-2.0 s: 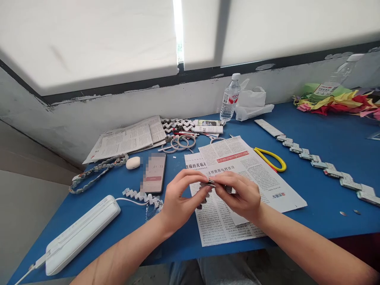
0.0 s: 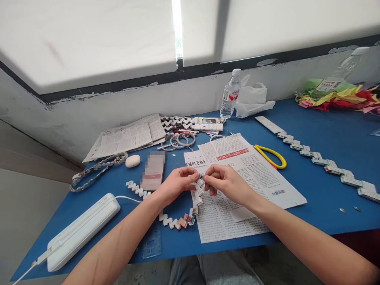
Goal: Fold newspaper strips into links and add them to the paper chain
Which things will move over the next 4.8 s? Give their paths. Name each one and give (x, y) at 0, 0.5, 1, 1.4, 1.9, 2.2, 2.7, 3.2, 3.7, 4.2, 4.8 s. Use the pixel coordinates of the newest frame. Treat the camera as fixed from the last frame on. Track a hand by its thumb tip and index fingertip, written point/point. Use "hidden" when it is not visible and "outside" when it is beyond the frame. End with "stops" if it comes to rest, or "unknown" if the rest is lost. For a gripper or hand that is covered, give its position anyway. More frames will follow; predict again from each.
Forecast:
short zigzag newspaper chain: (178, 223) (182, 215) (183, 213) (184, 213) (182, 213) (189, 208) (154, 199) (193, 208) (184, 209) (183, 211) (182, 213)
left hand: (203, 175)/(200, 178) (202, 177)/(199, 172) (202, 182)/(209, 177) (202, 184)/(212, 181) (201, 184)/(207, 183) (202, 182)/(205, 181) (202, 182)/(206, 180) (203, 179)/(205, 176) (204, 180)/(197, 172) (203, 178)/(197, 174) (202, 177)/(201, 174)
right hand: (201, 177)/(205, 182) (205, 178)/(203, 174) (208, 179)/(207, 180) (211, 178)/(206, 180) (211, 182)/(206, 183) (210, 177)/(206, 178) (210, 178)/(206, 177) (208, 182)/(204, 177) (209, 176)/(209, 180) stops

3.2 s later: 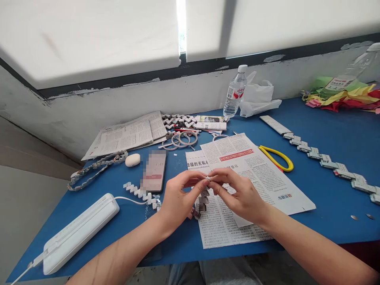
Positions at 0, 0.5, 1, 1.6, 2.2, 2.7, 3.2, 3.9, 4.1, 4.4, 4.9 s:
short zigzag newspaper chain: (196, 213) (186, 213) (185, 216) (184, 218) (182, 225) (179, 231) (179, 231) (176, 238) (176, 236) (175, 238) (176, 234)
left hand: (207, 182)/(208, 178) (208, 183)/(201, 174) (207, 181)/(200, 176) (206, 180)/(205, 176) (201, 180)/(203, 181) (199, 179)/(200, 182) (206, 178)/(206, 173) (204, 173)/(203, 173) (203, 171)/(204, 174) (206, 176)/(205, 179) (204, 175)/(203, 174)
right hand: (211, 185)/(208, 180) (213, 179)/(213, 183) (212, 179)/(210, 182) (212, 179)/(211, 181) (203, 190)/(203, 185) (201, 187)/(202, 191) (201, 190)/(204, 172) (209, 184)/(208, 181) (208, 183)/(210, 185) (205, 188)/(211, 191) (206, 178)/(208, 182)

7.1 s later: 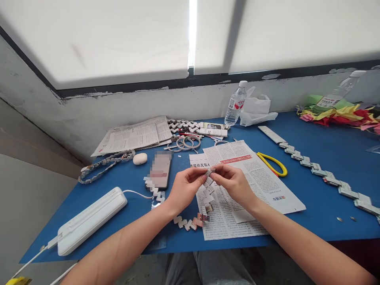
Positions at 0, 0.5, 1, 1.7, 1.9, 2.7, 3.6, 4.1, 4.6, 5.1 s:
left hand: (210, 177)/(210, 173) (211, 177)/(210, 174) (212, 179)/(211, 176) (209, 171)/(205, 174) (206, 170)/(202, 173) (207, 172)/(204, 176) (209, 172)/(205, 175) (210, 175)/(208, 176) (207, 171)/(204, 173) (207, 171)/(205, 173)
right hand: (209, 174)/(209, 174) (214, 176)/(213, 175) (215, 177)/(212, 177) (209, 176)/(208, 175) (209, 173)/(208, 177) (206, 176)/(206, 181) (209, 175)/(211, 179) (209, 178)/(209, 181) (206, 175)/(206, 176) (207, 174)/(208, 175)

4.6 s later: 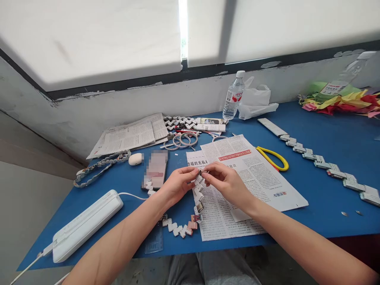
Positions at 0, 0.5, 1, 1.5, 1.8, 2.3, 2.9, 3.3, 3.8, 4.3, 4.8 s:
short zigzag newspaper chain: (178, 230) (178, 229) (177, 233) (177, 230) (177, 230) (178, 228) (178, 229) (175, 232) (172, 238) (174, 235) (172, 234)
left hand: (202, 171)/(200, 173) (202, 171)/(201, 173) (205, 175)/(203, 177) (204, 172)/(202, 174) (204, 173)/(202, 173) (201, 172)/(203, 168) (205, 173)/(204, 172) (206, 176)/(205, 176) (209, 186)/(200, 178) (210, 178)/(199, 174) (204, 174)/(201, 174)

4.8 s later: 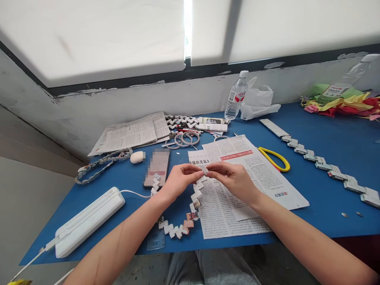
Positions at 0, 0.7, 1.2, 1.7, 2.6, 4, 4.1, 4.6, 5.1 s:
short zigzag newspaper chain: (175, 231) (172, 232) (169, 235) (171, 236) (178, 218) (139, 153) (140, 152) (129, 163) (129, 163)
newspaper sheet with red banner: (255, 170) (255, 170) (255, 170) (255, 170) (255, 170) (243, 176) (243, 175) (215, 191) (205, 201)
red and yellow scissors: (270, 158) (270, 158) (270, 158) (270, 158) (270, 158) (270, 158) (270, 158) (270, 158) (260, 155)
left hand: (207, 173)/(204, 173) (208, 176)/(207, 179) (210, 183)/(206, 178) (214, 184)/(212, 189) (210, 191)/(210, 188) (147, 153)/(136, 158) (146, 151)/(133, 156) (219, 215)/(211, 192) outside/(251, 241)
right hand: (207, 174)/(206, 171) (209, 173)/(206, 169) (207, 174)/(207, 179) (207, 175)/(206, 180) (213, 164)/(214, 164) (265, 174)/(275, 171) (268, 174)/(272, 172) (235, 189)/(233, 177) (256, 159)/(267, 160)

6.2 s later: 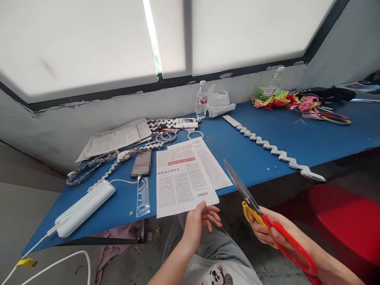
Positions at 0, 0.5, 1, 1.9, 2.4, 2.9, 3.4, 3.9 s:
newspaper sheet with red banner: (183, 179) (185, 184) (186, 186) (172, 149) (172, 150) (166, 120) (163, 141) (163, 143)
red and yellow scissors: (262, 217) (278, 259) (266, 270) (232, 178) (224, 174) (220, 157) (204, 160) (203, 158)
left hand: (207, 201)/(220, 214) (215, 197)/(219, 213) (223, 204)/(226, 215) (204, 150)/(205, 155) (200, 153)/(198, 157) (196, 137)/(192, 135) (190, 147)/(191, 148) (190, 150)/(191, 150)
right hand: (264, 228)/(249, 224) (298, 281)/(257, 259) (266, 269)/(250, 273) (224, 157)/(222, 185) (220, 159)/(219, 185) (219, 143)/(215, 169) (200, 145)/(204, 170) (198, 144)/(204, 170)

